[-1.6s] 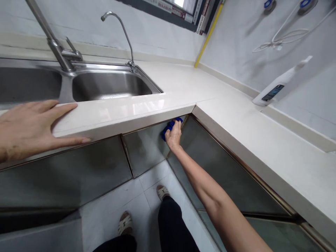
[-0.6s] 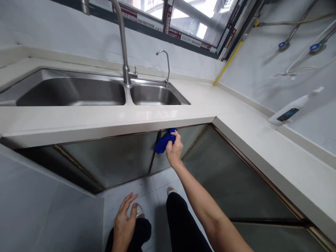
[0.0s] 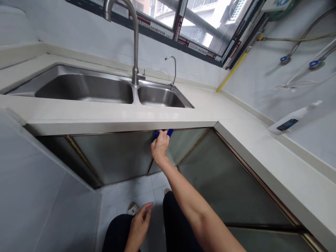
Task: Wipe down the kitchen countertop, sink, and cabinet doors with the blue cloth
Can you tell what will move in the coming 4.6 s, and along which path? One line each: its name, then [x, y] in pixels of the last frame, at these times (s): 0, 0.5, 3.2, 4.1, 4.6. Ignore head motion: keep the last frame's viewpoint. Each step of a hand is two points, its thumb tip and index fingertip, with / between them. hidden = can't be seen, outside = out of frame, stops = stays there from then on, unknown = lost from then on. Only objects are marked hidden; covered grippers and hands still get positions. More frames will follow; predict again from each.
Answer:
blue cloth: [162, 134] [134, 140] [101, 141] [135, 138] [155, 136]
left hand: [151, 209]/[153, 206] [142, 214]/[144, 209] [106, 136]/[91, 134] [144, 135]/[134, 132] [160, 137]/[156, 130]
right hand: [159, 141]/[158, 132] [123, 151]/[119, 138] [181, 115]/[179, 112] stops

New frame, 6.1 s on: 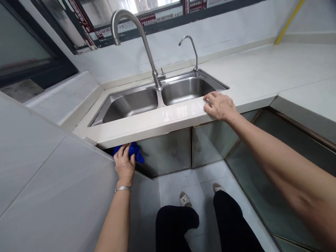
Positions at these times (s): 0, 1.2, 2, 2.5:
blue cloth: [131, 151] [148, 144] [171, 152] [188, 168]
left hand: [133, 153]/[130, 144] [141, 145]/[134, 150] [180, 154]/[176, 148] [183, 159]/[182, 160]

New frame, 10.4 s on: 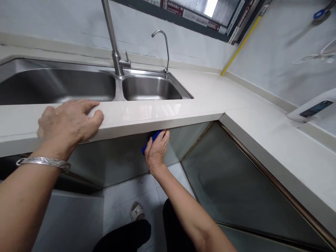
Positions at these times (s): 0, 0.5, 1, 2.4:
blue cloth: [153, 139] [144, 141] [113, 156] [153, 153]
right hand: [152, 139]/[163, 130] [140, 143]/[152, 133] [107, 153]/[110, 144] [149, 165]/[145, 166]

